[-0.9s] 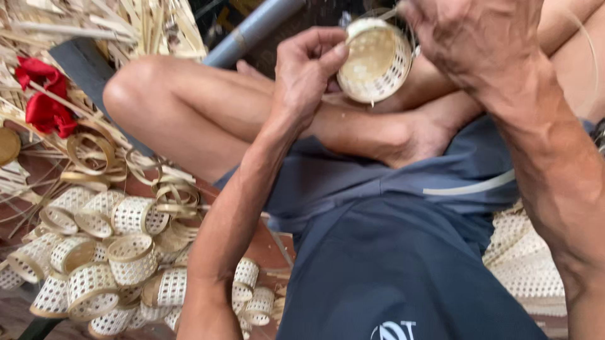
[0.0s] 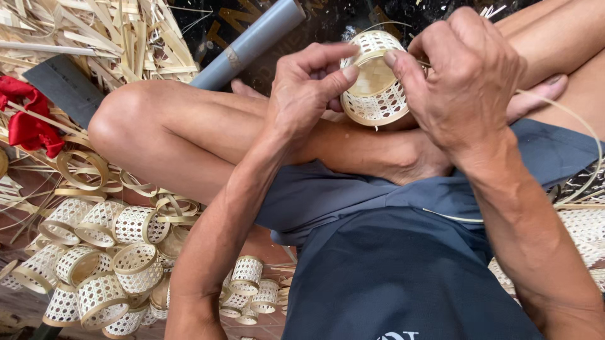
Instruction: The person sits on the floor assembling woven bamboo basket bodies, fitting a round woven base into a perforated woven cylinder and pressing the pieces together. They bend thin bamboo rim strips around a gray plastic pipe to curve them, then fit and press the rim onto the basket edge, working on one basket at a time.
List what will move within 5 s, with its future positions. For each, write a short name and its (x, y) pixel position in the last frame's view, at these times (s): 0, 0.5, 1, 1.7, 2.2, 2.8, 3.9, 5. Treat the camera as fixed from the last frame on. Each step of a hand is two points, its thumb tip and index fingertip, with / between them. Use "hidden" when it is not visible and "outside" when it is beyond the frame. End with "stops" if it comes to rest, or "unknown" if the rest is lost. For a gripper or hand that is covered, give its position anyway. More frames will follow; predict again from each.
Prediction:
small woven bamboo basket: (374, 79) (379, 82) (396, 59) (407, 70) (413, 74) (395, 28) (412, 61) (405, 55)
long thin bamboo binding strip: (565, 110) (581, 163) (388, 12) (396, 28) (414, 23) (430, 64) (600, 46) (600, 54)
left hand: (354, 70)/(357, 46) (376, 51)/(374, 39) (361, 34)/(363, 31) (368, 47)/(376, 46) (373, 45)/(379, 44) (381, 82)/(369, 60) (389, 103)/(382, 86) (378, 82)/(375, 76)
right hand: (401, 65)/(424, 63) (406, 56)/(424, 50) (429, 12)/(438, 2) (420, 25)/(425, 12) (460, 21)/(456, 16) (453, 62)/(458, 47) (442, 85)/(453, 69) (419, 38)/(446, 22)

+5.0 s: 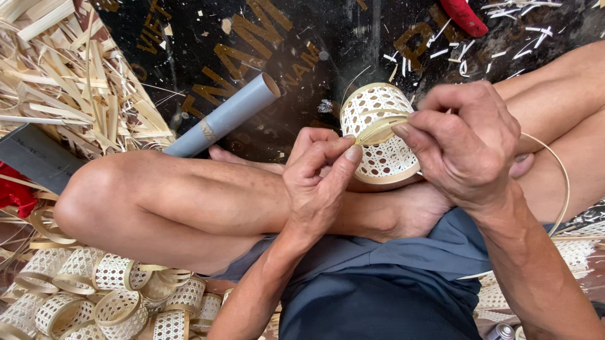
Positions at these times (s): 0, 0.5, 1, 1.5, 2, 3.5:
small woven bamboo basket: (380, 133) (383, 128) (390, 133) (374, 123) (387, 104) (392, 128)
long thin bamboo binding strip: (558, 161) (364, 75) (465, 48) (381, 32) outside outside
left hand: (355, 152)/(353, 145) (340, 109)/(344, 99) (336, 111)/(344, 108) (322, 117)/(330, 108) (363, 128)/(359, 120) (362, 143)/(361, 134)
right hand: (393, 120)/(416, 116) (391, 69)/(404, 71) (433, 128)/(446, 107) (406, 132)/(413, 121) (379, 117)/(374, 102) (428, 107)/(438, 99)

